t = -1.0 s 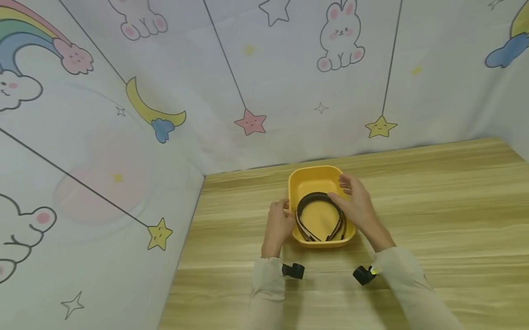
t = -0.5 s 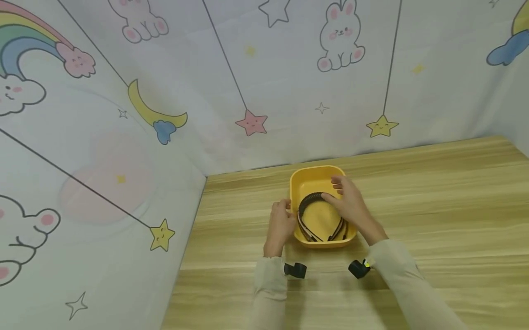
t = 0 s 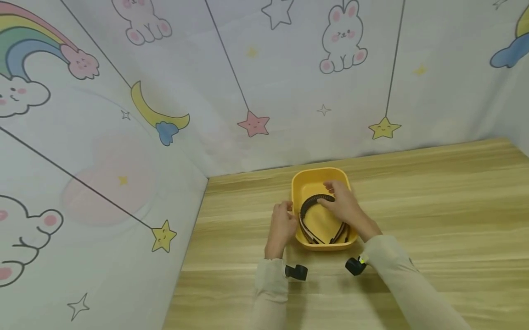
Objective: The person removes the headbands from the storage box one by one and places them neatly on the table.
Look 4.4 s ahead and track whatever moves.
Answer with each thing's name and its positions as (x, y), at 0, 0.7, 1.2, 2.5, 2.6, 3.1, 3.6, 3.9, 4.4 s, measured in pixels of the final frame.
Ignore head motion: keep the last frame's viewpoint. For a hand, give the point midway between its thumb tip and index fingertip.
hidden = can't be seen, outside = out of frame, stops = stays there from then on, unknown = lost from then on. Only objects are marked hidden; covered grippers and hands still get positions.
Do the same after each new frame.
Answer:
thin black toothed headband: (323, 217) (322, 217) (322, 217) (322, 203) (323, 201) (331, 196) (340, 193) (345, 192) (357, 188)
right hand: (317, 191) (318, 193) (319, 193) (324, 179) (325, 178) (332, 173) (342, 171) (346, 169) (357, 165)

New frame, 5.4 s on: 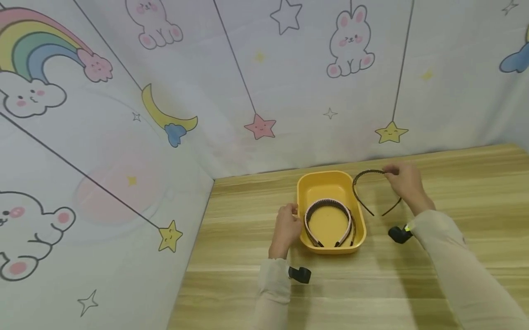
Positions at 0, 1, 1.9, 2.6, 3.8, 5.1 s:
thin black toothed headband: (378, 192) (382, 203) stops
right hand: (377, 171) (382, 183) (380, 184) (380, 182) (358, 169) (330, 180)

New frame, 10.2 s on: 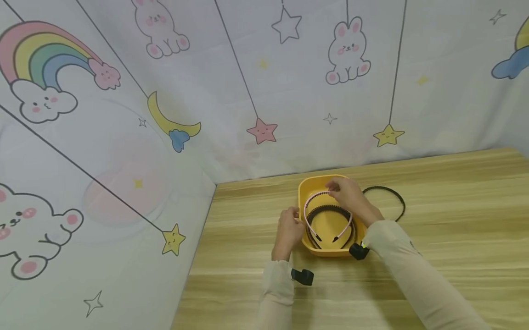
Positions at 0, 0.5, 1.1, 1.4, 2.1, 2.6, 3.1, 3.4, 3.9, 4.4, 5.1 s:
pink headband with black tips: (328, 215) (330, 216) (336, 214) (340, 212) (350, 208) (357, 205) (367, 204) (373, 204) (387, 204) (401, 204) (420, 203)
right hand: (322, 189) (324, 190) (330, 186) (334, 185) (345, 181) (351, 179) (359, 178) (365, 178) (381, 178) (393, 178) (411, 178)

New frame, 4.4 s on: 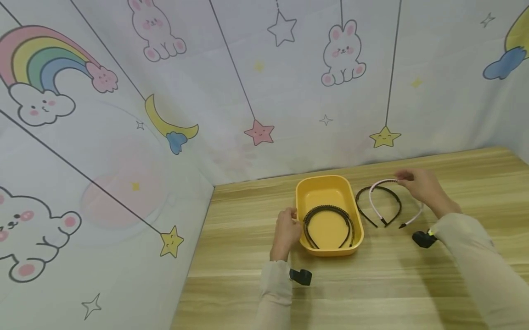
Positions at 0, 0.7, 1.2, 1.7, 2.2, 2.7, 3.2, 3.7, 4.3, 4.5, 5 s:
pink headband with black tips: (397, 204) (415, 203) (429, 206) (434, 206) (431, 206) stops
right hand: (388, 178) (406, 178) (420, 181) (423, 182) (421, 183) (418, 185) (418, 185) (412, 176) (378, 170) (366, 172) (340, 183)

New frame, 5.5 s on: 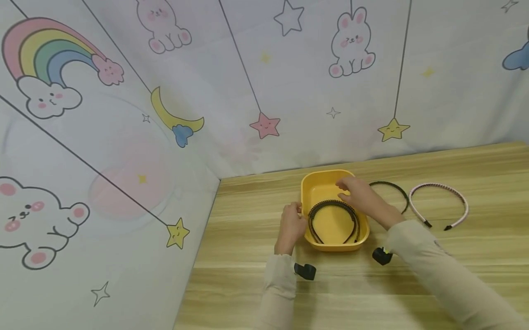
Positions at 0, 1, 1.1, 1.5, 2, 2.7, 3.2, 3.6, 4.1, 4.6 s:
thin dark toothed headband: (331, 222) (331, 222) (331, 222) (332, 221) (332, 221) (332, 219) (332, 214) (333, 211) (339, 206) (349, 206)
right hand: (331, 190) (325, 199) (326, 200) (327, 201) (326, 201) (323, 194) (324, 187) (327, 183) (332, 179) (343, 179)

